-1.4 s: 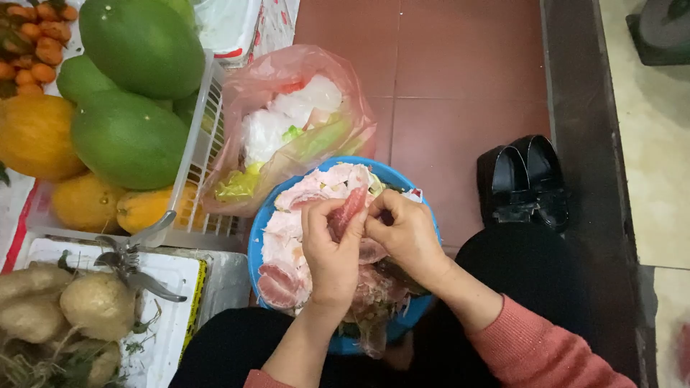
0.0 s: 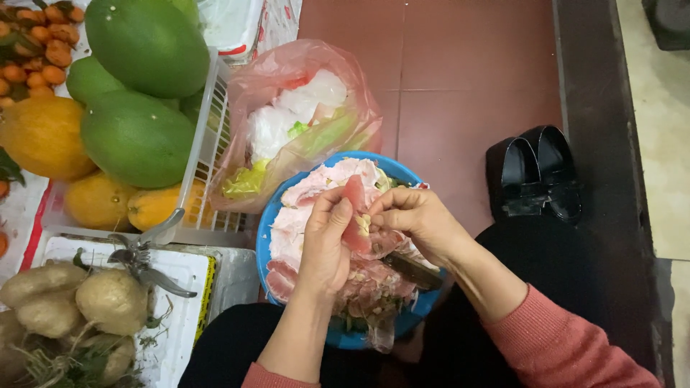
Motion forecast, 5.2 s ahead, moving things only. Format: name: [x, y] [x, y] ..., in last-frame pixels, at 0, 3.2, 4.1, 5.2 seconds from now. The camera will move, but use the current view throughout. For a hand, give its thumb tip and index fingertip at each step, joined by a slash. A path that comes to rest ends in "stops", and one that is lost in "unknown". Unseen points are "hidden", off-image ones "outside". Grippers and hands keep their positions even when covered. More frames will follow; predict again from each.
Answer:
pink pomelo segment: [356, 213] [309, 205] [355, 196] [358, 197]
left hand: [347, 200]/[347, 190] [326, 222]/[327, 191] [364, 225]/[342, 180] [371, 227]/[345, 186]

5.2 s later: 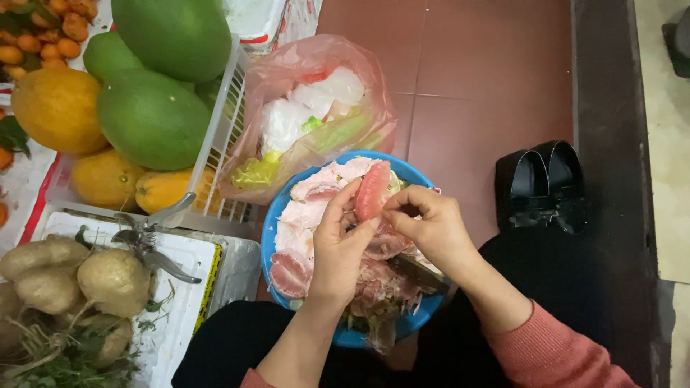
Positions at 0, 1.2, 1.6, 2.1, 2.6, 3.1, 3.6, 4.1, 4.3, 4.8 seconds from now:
pink pomelo segment: [372, 192] [361, 206] [357, 205] [338, 219] [299, 239] [279, 237] [261, 237] [265, 230] [263, 231] [270, 235]
dark-bladed knife with wooden handle: [417, 272] [417, 272] [417, 272] [417, 272] [417, 272] [393, 289] [394, 361] outside outside outside
left hand: [384, 222]/[360, 179] [357, 223]/[354, 183] [355, 224]/[347, 176] [312, 192]/[349, 182] [265, 210]/[297, 182] [239, 208]/[271, 188] [223, 211]/[247, 193] [232, 207]/[254, 198] [229, 209]/[251, 200] [237, 214]/[258, 207]
right hand: [388, 218]/[388, 209] [388, 227]/[389, 214] [404, 217]/[405, 217] [406, 245]/[406, 236] [424, 272]/[399, 241] [419, 278]/[414, 238] [437, 294]/[419, 285] [379, 347]/[375, 300] [377, 346]/[376, 298] [375, 348]/[380, 292]

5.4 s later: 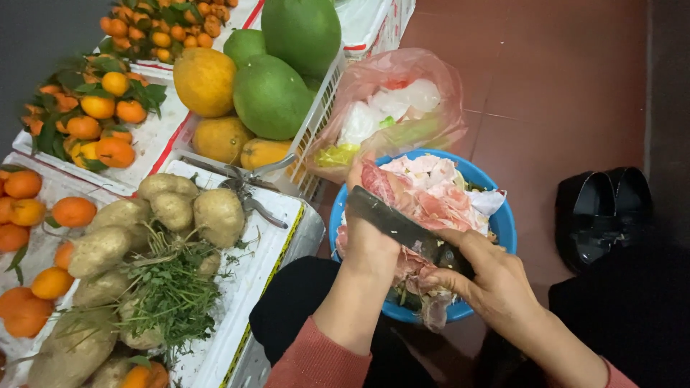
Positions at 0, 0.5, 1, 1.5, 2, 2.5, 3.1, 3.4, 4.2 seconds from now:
pink pomelo segment: [376, 181] [407, 189] [420, 205] [398, 185] [412, 187] [427, 201] [424, 201] [416, 195] [408, 198]
dark-bladed knife with wooden handle: [423, 240] [417, 225] [485, 201] [443, 249] [437, 230] [502, 199] [497, 223] [483, 222] [444, 262]
left hand: [362, 162]/[379, 153] [394, 176]/[408, 164] [410, 169]/[422, 155] [373, 165]/[398, 145] [398, 172]/[405, 152] [406, 175]/[425, 152] [402, 173]/[418, 143] [390, 166]/[412, 147] [421, 193]/[398, 152]
right hand: [428, 285]/[440, 234] [430, 265]/[425, 212] [496, 225]/[479, 172] [452, 291]/[463, 226] [427, 274]/[449, 203] [505, 244]/[484, 201] [499, 286]/[497, 229] [477, 253]/[492, 207] [449, 242]/[450, 229]

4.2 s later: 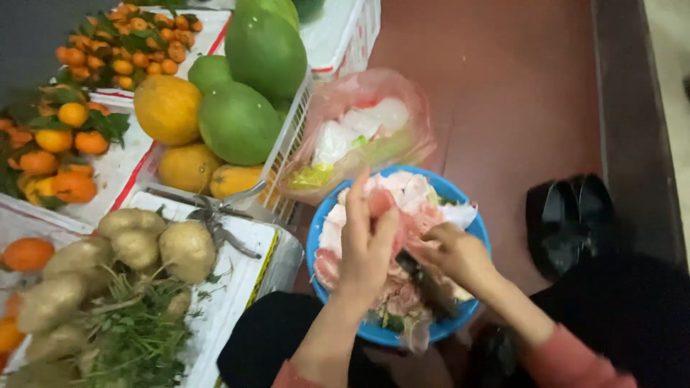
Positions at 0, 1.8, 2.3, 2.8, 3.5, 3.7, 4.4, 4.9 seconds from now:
pink pomelo segment: [382, 210] outside hidden hidden hidden hidden hidden hidden
dark-bladed knife with wooden handle: [428, 285] [428, 285] [428, 285] [428, 285] [428, 285] [404, 272] [413, 268] [438, 246]
right hand: [428, 247]/[428, 234] outside outside outside [493, 272]/[486, 249] [425, 279]/[425, 267] [429, 292]/[424, 256] [438, 262]/[439, 242]

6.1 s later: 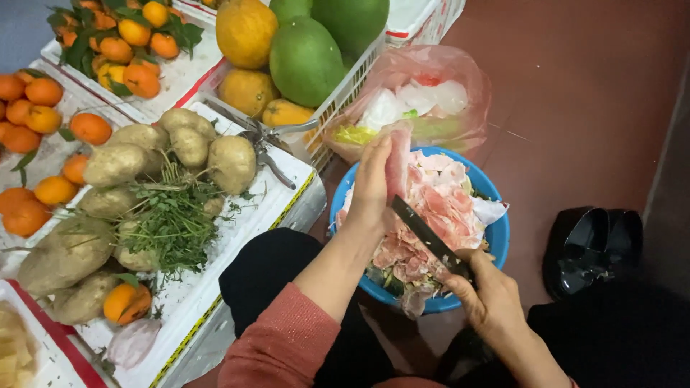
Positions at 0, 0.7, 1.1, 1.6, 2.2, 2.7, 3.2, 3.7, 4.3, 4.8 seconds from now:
dark-bladed knife with wooden handle: [444, 253] [441, 239] [437, 219] [446, 208] [475, 204] [522, 181] [475, 209] [471, 233] stops
pink pomelo segment: [398, 167] [413, 173] [428, 182] [438, 181] [437, 214] [439, 227] [431, 211] [423, 188] stops
left hand: [384, 145]/[396, 133] [397, 152]/[410, 149] [409, 149]/[418, 156] [428, 152]/[431, 168] [450, 175]/[449, 172] [460, 192]/[469, 183] [448, 175]/[453, 186] [420, 152]/[424, 161] [430, 157]/[436, 157] [425, 154]/[434, 158]
right hand: [447, 279]/[458, 258] [442, 260]/[460, 245] [435, 242]/[455, 232] [444, 231]/[467, 212] [491, 216]/[467, 200] [539, 181]/[513, 162] [468, 215]/[473, 211] [450, 217]/[454, 205] [435, 208]/[437, 204] [436, 210]/[435, 204]

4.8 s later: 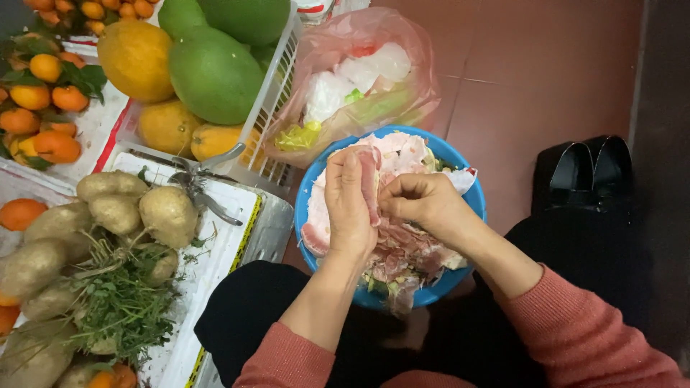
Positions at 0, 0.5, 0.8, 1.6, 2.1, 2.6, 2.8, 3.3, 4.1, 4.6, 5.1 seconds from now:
pink pomelo segment: [370, 185] [372, 187] [375, 191] [385, 198] [390, 202] [396, 188] [387, 186] [349, 169] [348, 182] [361, 183] [372, 196]
left hand: [346, 156]/[360, 154] [347, 164]/[362, 163] [349, 165]/[366, 165] [363, 163]/[379, 168] [374, 166]/[385, 173] [395, 170]/[403, 193] [366, 164]/[399, 177] [335, 155]/[334, 134] [318, 162]/[346, 142] [355, 156]/[362, 147] [359, 164]/[383, 161]
right hand: [383, 209]/[380, 203] [385, 206]/[382, 197] [389, 201]/[386, 190] [397, 187]/[394, 179] [404, 184]/[401, 183] [414, 178]/[412, 181] [416, 178]/[411, 181] [392, 195]/[390, 194] [407, 184]/[407, 176] [395, 197]/[399, 194] [446, 150]/[456, 156]

